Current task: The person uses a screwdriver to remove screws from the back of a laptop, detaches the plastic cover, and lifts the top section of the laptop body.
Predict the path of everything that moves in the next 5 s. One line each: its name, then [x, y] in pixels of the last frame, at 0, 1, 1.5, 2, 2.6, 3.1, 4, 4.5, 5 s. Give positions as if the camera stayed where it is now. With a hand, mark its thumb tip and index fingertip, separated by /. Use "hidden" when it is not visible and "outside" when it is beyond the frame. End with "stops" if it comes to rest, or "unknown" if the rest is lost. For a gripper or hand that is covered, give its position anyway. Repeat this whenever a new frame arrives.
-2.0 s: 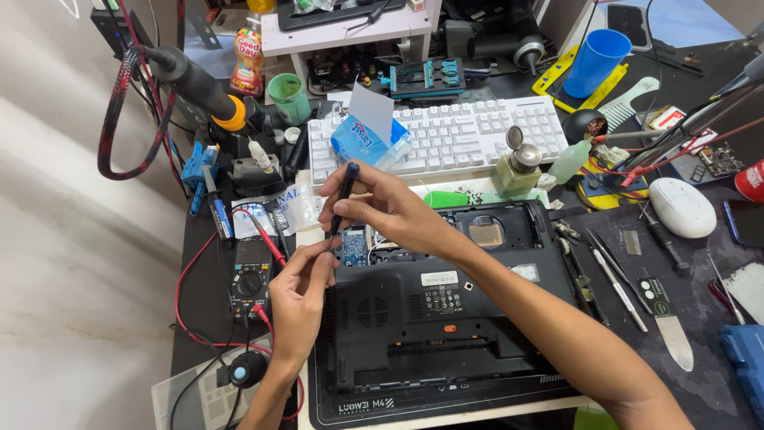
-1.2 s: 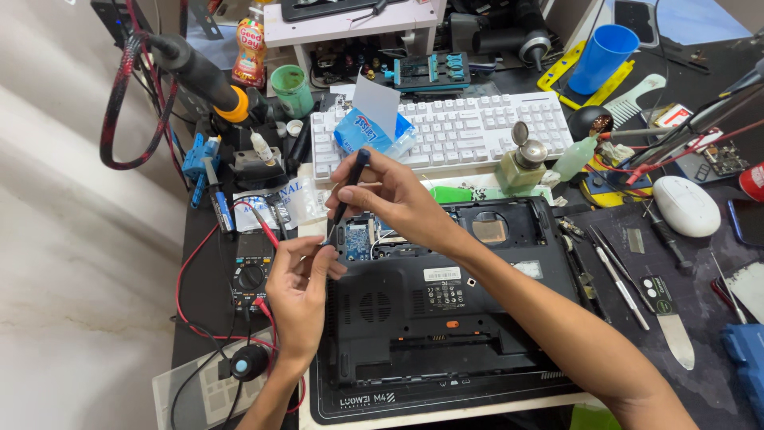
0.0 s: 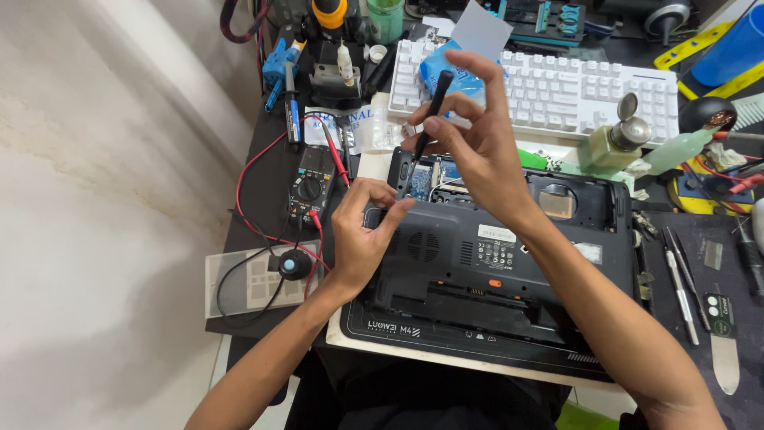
black precision screwdriver: [423, 137] [763, 350] [755, 353] [762, 368] [758, 355] outside [761, 358] outside outside
left hand: [407, 200]/[391, 202] [609, 349]/[613, 321] [642, 362]/[657, 325] [654, 356]/[646, 344] [653, 355]/[647, 338] stops
right hand: [427, 127]/[450, 62] outside [752, 359]/outside outside outside outside outside outside outside

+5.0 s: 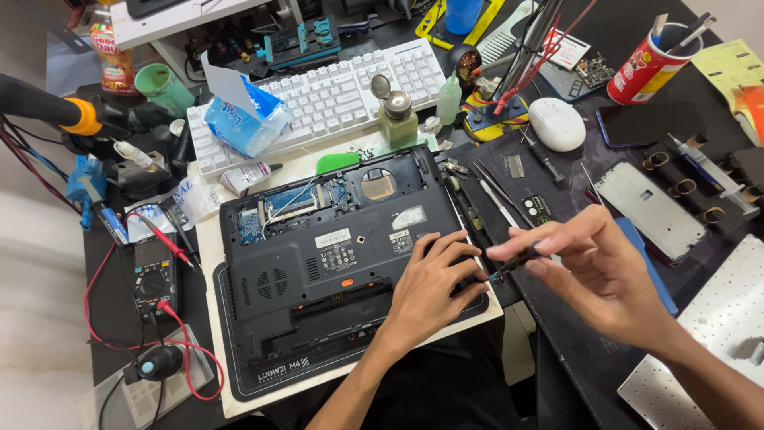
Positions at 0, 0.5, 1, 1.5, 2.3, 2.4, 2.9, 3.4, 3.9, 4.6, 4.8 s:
black precision screwdriver: [513, 264] [516, 265] [513, 258] [546, 214] [516, 233] [512, 234] [509, 238] [509, 242] [518, 242] [518, 233] [510, 228]
left hand: [485, 290]/[479, 281] [487, 293]/[479, 283] [485, 295]/[476, 283] [467, 263]/[456, 260] [476, 282]/[464, 278] [477, 283]/[463, 279] [480, 288]/[468, 281] [481, 289]/[470, 284] [451, 292]/[447, 285] [199, 198]/[192, 199] [192, 192]/[188, 193]
right hand: [539, 274]/[551, 252] [522, 275]/[547, 242] [534, 265]/[549, 231] [592, 200]/[636, 165] [529, 209]/[561, 176] [529, 213]/[560, 180] [534, 221]/[567, 195] [523, 235]/[561, 197] [534, 230]/[572, 188] [539, 216]/[576, 181] [527, 209]/[565, 173]

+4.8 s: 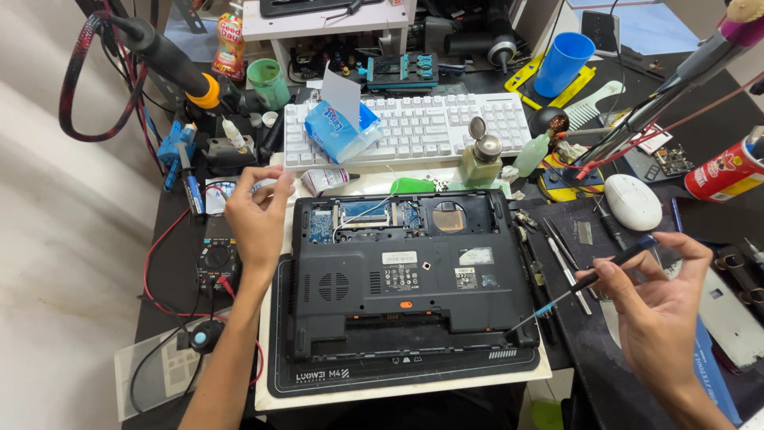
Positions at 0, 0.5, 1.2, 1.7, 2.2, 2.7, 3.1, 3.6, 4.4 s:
black precision screwdriver: [584, 283] [454, 201] [287, 146] [270, 154] [265, 158] [256, 153] [251, 158] [253, 153] [256, 153]
left hand: [287, 177]/[282, 177] [284, 196]/[296, 186] [276, 208]/[289, 189] [278, 208]/[288, 189] [289, 204]/[297, 194] [292, 201]/[295, 194] [294, 202]/[296, 197] [296, 202]/[292, 197] [298, 203]/[294, 206]
right hand: [608, 269]/[655, 243] [460, 193]/[500, 147] [291, 142]/[293, 103] [275, 150]/[273, 110] [249, 148]/[260, 110] [241, 152]/[246, 112] [232, 142]/[243, 124] [232, 131]/[241, 108] [239, 133]/[244, 111]

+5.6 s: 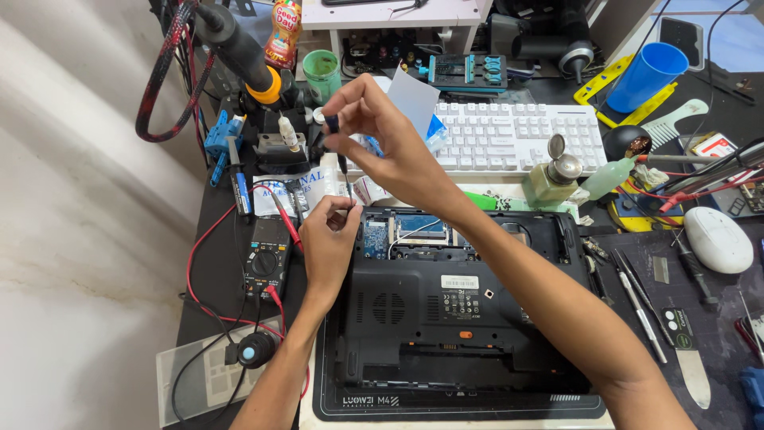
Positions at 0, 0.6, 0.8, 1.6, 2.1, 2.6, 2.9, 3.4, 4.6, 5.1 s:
black precision screwdriver: [341, 160] [348, 141] [356, 128] [366, 129] [362, 137] [363, 142] [362, 141] [361, 145] [353, 154] [360, 144]
left hand: [358, 207]/[353, 205] [353, 203]/[349, 203] [351, 202]/[346, 206] [346, 199]/[341, 200] [351, 197]/[343, 200] [341, 194]/[341, 195] [352, 197]/[349, 199] [358, 197]/[353, 196] [341, 195]/[360, 212] [348, 196]/[349, 194]
right hand: [328, 145]/[334, 114] [343, 121]/[344, 83] [354, 110]/[359, 65] [374, 100]/[385, 62] [367, 110]/[377, 75] [371, 114]/[371, 76] [370, 117]/[372, 79] [370, 119]/[370, 80] [362, 128]/[358, 89] [369, 119]/[372, 81]

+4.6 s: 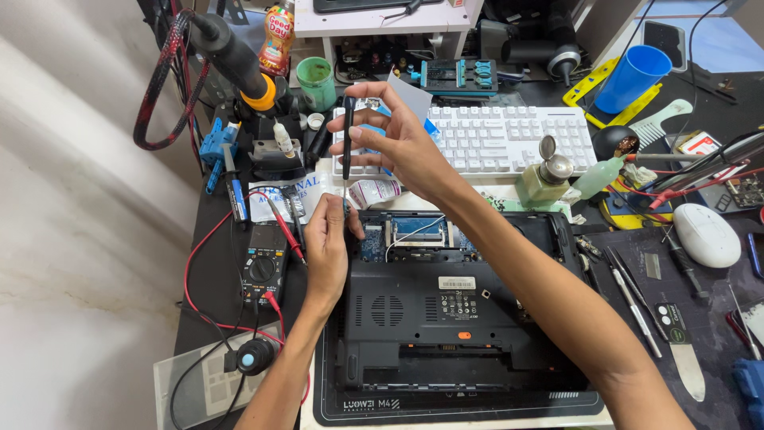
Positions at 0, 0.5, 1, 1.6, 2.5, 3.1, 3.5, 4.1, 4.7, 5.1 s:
black precision screwdriver: [346, 159] [353, 149] [350, 150] [356, 153] [364, 150] [367, 199] [352, 300] [328, 371] [328, 377] [322, 385]
left hand: [335, 199]/[355, 217] [342, 200]/[343, 199] [338, 200]/[341, 202] [347, 201]/[347, 208] [347, 203]/[350, 207] [343, 256]/[338, 253] [344, 353]/[331, 333] [342, 391]/[350, 371] [339, 383]/[344, 375] [334, 408]/[348, 356]
right hand: [355, 133]/[349, 95] [361, 124]/[363, 87] [359, 126]/[361, 90] [364, 130]/[364, 95] [374, 126]/[379, 88] [380, 182]/[389, 138] [369, 284]/[378, 242] [347, 374]/[341, 350] [334, 383]/[335, 357] [317, 401]/[329, 379]

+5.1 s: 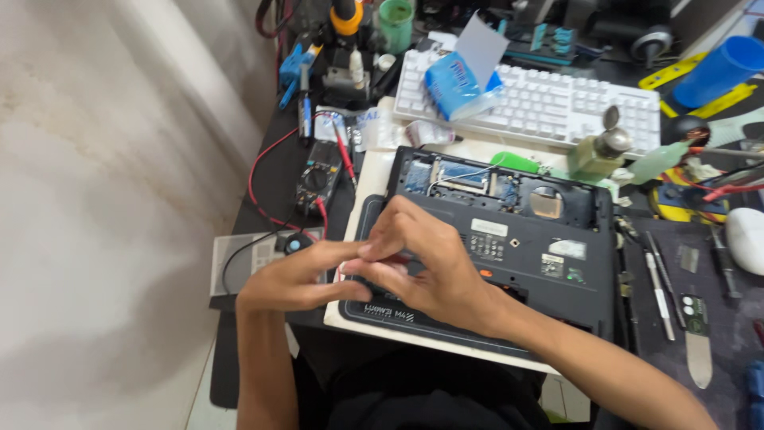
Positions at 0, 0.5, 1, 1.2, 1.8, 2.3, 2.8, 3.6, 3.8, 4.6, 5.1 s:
black precision screwdriver: [365, 256] [359, 257] [364, 260] [362, 259] [358, 256] [355, 254] [346, 246] hidden hidden [369, 203] [380, 177]
left hand: [364, 294]/[385, 256] [371, 283]/[382, 239] [347, 279]/[361, 273] [364, 291]/[364, 267] [357, 294]/[370, 269] [352, 280]/[369, 255] [358, 274]/[370, 238] [357, 276]/[361, 245] [351, 279]/[367, 248] [355, 268]/[349, 262] [354, 234]/[342, 231]
right hand: [358, 270]/[374, 250] [354, 285]/[363, 251] [348, 294]/[361, 257] [341, 292]/[360, 267] [357, 270]/[352, 245] [364, 258]/[353, 237] [341, 273]/[341, 234] [339, 258]/[342, 231] [353, 264]/[342, 233] [383, 201]/[387, 151] [386, 168]/[400, 119]

